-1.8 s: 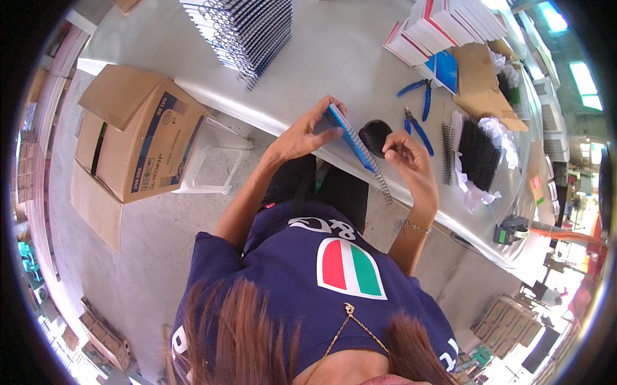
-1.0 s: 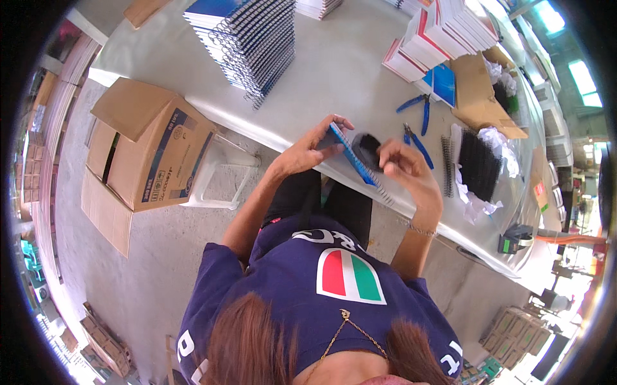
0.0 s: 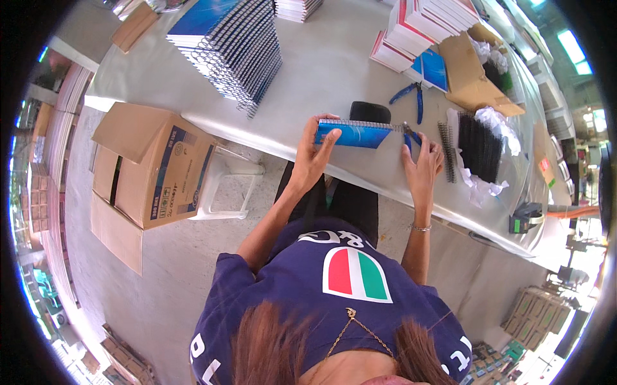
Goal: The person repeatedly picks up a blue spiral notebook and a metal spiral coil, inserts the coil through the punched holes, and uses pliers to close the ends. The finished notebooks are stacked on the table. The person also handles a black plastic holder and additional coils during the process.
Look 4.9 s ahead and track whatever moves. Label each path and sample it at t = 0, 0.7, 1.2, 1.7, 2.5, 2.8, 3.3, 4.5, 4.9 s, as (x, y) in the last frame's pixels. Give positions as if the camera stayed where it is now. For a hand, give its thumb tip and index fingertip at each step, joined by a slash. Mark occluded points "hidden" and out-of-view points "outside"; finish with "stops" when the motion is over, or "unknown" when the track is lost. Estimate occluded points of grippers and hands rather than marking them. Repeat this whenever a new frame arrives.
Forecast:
blue notebook: (353, 135) (355, 136) (355, 136) (335, 131) (214, 3) (216, 8) (212, 4) stops
blue notebook: (431, 68) (431, 68) (431, 68) (431, 68) (431, 68) (431, 68) (431, 68) (359, 149) (327, 135)
metal spiral coil: (361, 124) (359, 126) (355, 124) (337, 113) (237, 10) (236, 12) (231, 12) stops
blue-handled cutting pliers: (411, 138) (333, 162) (334, 164) (383, 168) (411, 145) (412, 145) (419, 148) stops
left hand: (337, 132)/(334, 120) (322, 137)/(329, 126) (324, 141)/(330, 125) (313, 136)/(308, 120) (171, 11)/(168, 16) (178, 17)/(174, 23) (171, 18)/(166, 22) (372, 150)/(389, 137) (335, 134)/(343, 128)
right hand: (405, 147)/(421, 135) (328, 174)/(341, 148) (327, 178)/(339, 154) (377, 163)/(377, 147) (406, 146)/(416, 132) (407, 145)/(416, 132) (422, 122)/(428, 115) (395, 166)/(410, 140) (449, 177)/(457, 175)

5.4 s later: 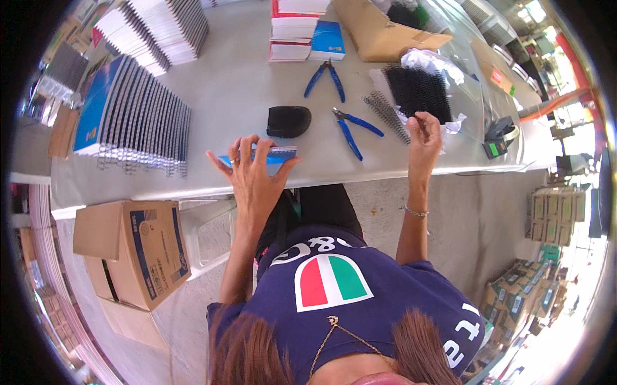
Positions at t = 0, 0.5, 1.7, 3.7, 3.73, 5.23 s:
blue notebook: (258, 157) (261, 157) (261, 152) (255, 161) (256, 161) (275, 157)
metal spiral coil: (409, 120) (324, 148) (311, 146) (316, 177) stops
black plastic holder: (288, 121) (288, 121) (288, 121) (295, 159) (288, 154) (288, 160)
left hand: (293, 160)/(273, 149) (296, 153)/(274, 149) (298, 154)/(280, 147) (266, 169)/(227, 145) (266, 169)/(227, 145) (266, 166)/(251, 142)
right hand: (411, 118)/(415, 115) (317, 149)/(312, 137) (312, 146)/(309, 135) (311, 155)/(304, 154) (309, 155)/(304, 153) (308, 159)/(312, 161)

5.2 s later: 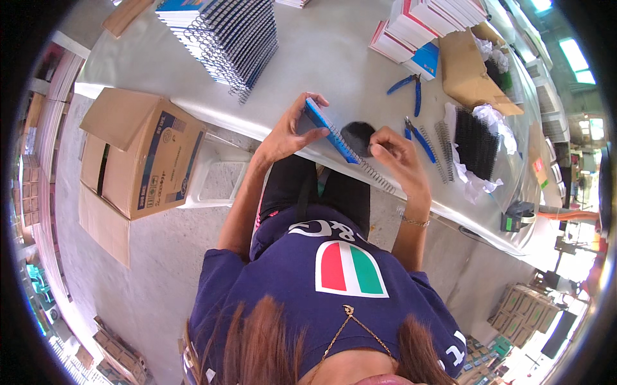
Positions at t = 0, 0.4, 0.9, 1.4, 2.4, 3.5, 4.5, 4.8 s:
blue notebook: (331, 131) (333, 132) (332, 133) (334, 134) (348, 117) (350, 111) outside outside
metal spiral coil: (364, 166) (360, 155) (351, 150) (347, 144) (356, 109) (348, 100) outside outside
black plastic holder: (359, 138) (364, 139) (356, 130) (352, 128) (373, 94) stops
blue-handled cutting pliers: (416, 137) (416, 137) (416, 137) (416, 137) (416, 138) (337, 159) (406, 138) (407, 138)
left hand: (328, 133)/(324, 105) (330, 135)/(328, 104) (329, 136)/(328, 105) (330, 137)/(330, 107) (333, 113)/(329, 105) (322, 118)/(324, 105) outside outside
right hand: (376, 147)/(375, 151) (374, 147)/(374, 146) (367, 142)/(368, 143) (366, 137)/(364, 139) (409, 144)/(426, 133) (349, 140)/(329, 132) (396, 139)/(402, 128) (397, 139)/(403, 129)

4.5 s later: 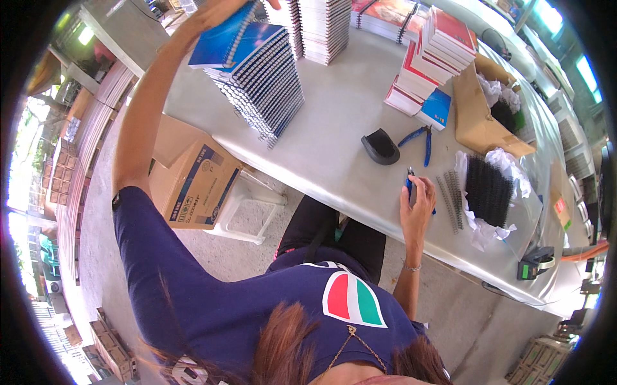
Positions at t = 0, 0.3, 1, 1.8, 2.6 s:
blue notebook: (222, 40) (237, 48) (242, 50) (241, 44) (241, 44)
blue notebook: (436, 107) (436, 107) (436, 107) (439, 105) (356, 171)
metal spiral coil: (240, 35) (256, 51) (249, 61) (253, 53) (253, 53)
left hand: outside/(268, 5) (284, 17)/(287, 31) (295, 32)/(294, 34) (356, 170)/(371, 163) (343, 165)/(349, 159)
right hand: (406, 190)/(413, 179) (407, 190)/(413, 180) (411, 185)/(416, 177) (443, 117)/(452, 124) (451, 225)/(460, 224)

